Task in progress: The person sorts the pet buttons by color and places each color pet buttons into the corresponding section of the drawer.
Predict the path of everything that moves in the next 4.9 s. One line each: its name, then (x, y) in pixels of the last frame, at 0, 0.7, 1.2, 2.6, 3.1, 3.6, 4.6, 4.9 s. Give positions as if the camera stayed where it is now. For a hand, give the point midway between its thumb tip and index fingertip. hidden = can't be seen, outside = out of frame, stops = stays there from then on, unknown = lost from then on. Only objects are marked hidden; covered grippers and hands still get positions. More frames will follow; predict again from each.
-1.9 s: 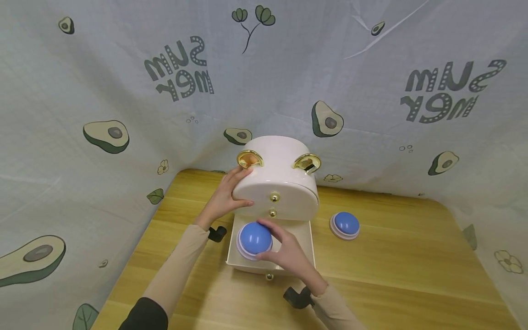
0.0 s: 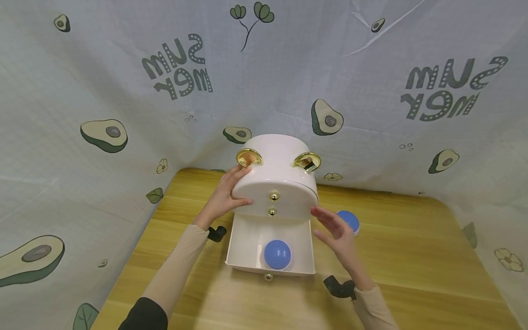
blue pet button: (347, 222) (347, 222) (345, 224) (346, 220) (345, 213) (340, 210) (267, 226) (254, 233)
right hand: (325, 221) (358, 219) (362, 222) (361, 219) (361, 213) (357, 210) (280, 226) (266, 231)

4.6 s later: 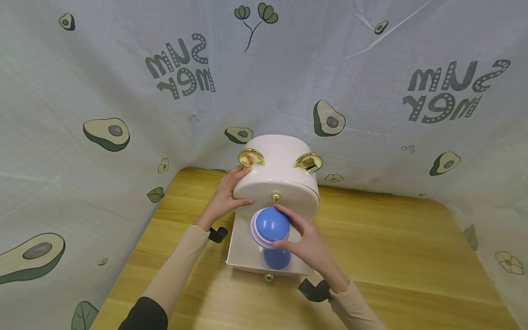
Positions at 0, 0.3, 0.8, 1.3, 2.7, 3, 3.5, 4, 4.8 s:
blue pet button: (271, 226) (257, 233) (253, 234) (268, 235) stops
right hand: (282, 226) (268, 231) (263, 233) (262, 234) (291, 260) (282, 288) (279, 296) (278, 287) (274, 272)

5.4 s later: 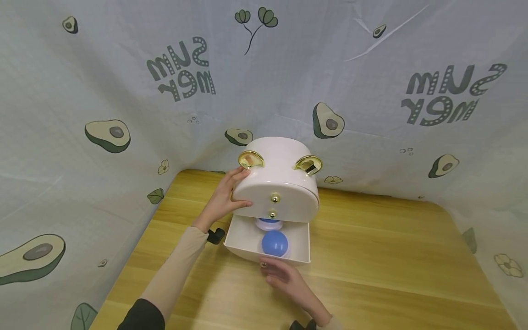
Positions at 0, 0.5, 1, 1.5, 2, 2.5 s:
white drawer with gold knob: (268, 242) (270, 236) (272, 227) stops
right hand: (273, 271) (275, 258) (278, 241) (277, 235) stops

